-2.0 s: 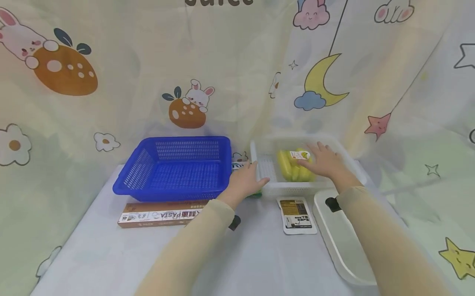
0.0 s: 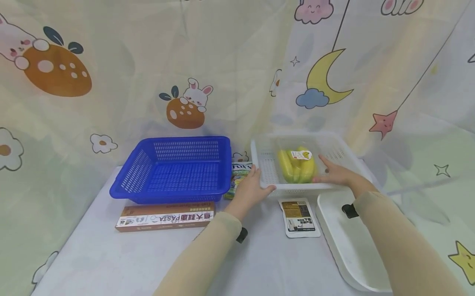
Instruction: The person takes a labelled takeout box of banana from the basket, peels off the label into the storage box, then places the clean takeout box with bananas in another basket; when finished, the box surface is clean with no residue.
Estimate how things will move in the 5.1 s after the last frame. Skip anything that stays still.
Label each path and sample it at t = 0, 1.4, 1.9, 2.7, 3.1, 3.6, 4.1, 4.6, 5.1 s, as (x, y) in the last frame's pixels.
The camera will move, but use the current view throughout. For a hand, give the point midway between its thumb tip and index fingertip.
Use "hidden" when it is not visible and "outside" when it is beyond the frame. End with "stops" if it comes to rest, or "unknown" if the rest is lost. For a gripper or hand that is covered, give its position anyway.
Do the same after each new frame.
clear plastic box of bananas: (297, 164) (300, 152) (292, 151) (266, 158) (262, 161) (259, 163) (254, 166) (254, 171) (251, 175)
white sticker label with banana picture: (301, 155) (304, 138) (297, 136) (269, 143) (265, 145) (260, 149) (255, 154) (256, 161) (254, 165)
left hand: (269, 177) (263, 163) (253, 141) (235, 118) (238, 127) (228, 142) (225, 151) (226, 162) (224, 170)
right hand: (319, 167) (325, 149) (319, 148) (294, 153) (292, 156) (295, 150) (297, 149) (294, 149) (288, 153)

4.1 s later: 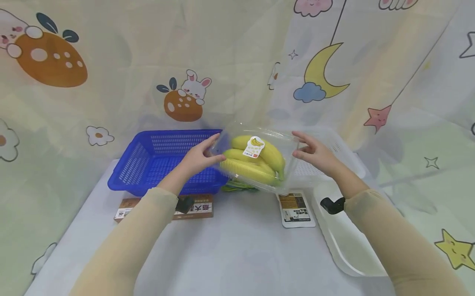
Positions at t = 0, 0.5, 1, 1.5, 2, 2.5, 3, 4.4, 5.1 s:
clear plastic box of bananas: (253, 159) (254, 163) (251, 167) (250, 190) (249, 215) (247, 228) stops
white sticker label with banana picture: (254, 147) (256, 154) (253, 158) (251, 180) (250, 207) (248, 221) stops
left hand: (224, 144) (226, 155) (223, 162) (220, 189) (219, 218) (218, 231) (218, 234) (228, 222) (229, 223)
right hand: (295, 142) (292, 142) (286, 146) (285, 167) (280, 194) (275, 209) (275, 210) (269, 207) (253, 217)

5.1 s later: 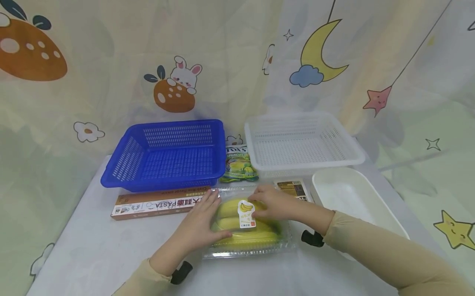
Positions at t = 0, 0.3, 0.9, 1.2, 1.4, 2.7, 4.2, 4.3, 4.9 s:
white sticker label with banana picture: (246, 215) (246, 215) (247, 215) (246, 216) (246, 217) (250, 206) (337, 170) (334, 172) (334, 176)
right hand: (252, 210) (251, 212) (252, 212) (251, 214) (250, 213) (254, 200) (349, 166) (346, 167) (346, 171)

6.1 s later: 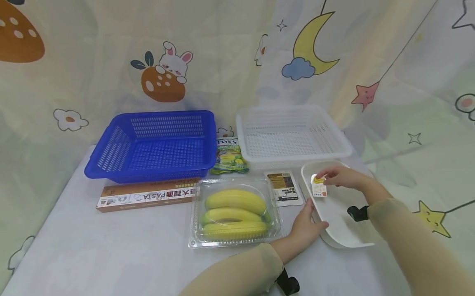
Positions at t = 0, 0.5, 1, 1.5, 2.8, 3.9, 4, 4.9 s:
left hand: (325, 209) (325, 209) (324, 210) (324, 209) (266, 197) (211, 212) (210, 213) (208, 216)
right hand: (322, 181) (318, 186) (319, 183) (321, 185) (276, 177) (266, 207) (266, 210) (265, 214)

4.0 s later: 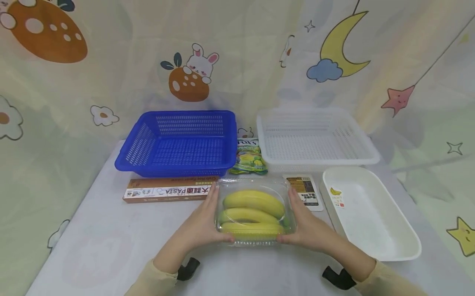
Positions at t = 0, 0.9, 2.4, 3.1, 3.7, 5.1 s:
clear plastic box of bananas: (253, 211) (253, 213) (204, 136) (194, 138) (192, 143) (189, 149)
left hand: (228, 212) (225, 215) (173, 135) (166, 134) (165, 141) (165, 148)
right hand: (284, 214) (283, 218) (233, 137) (217, 135) (210, 141) (208, 148)

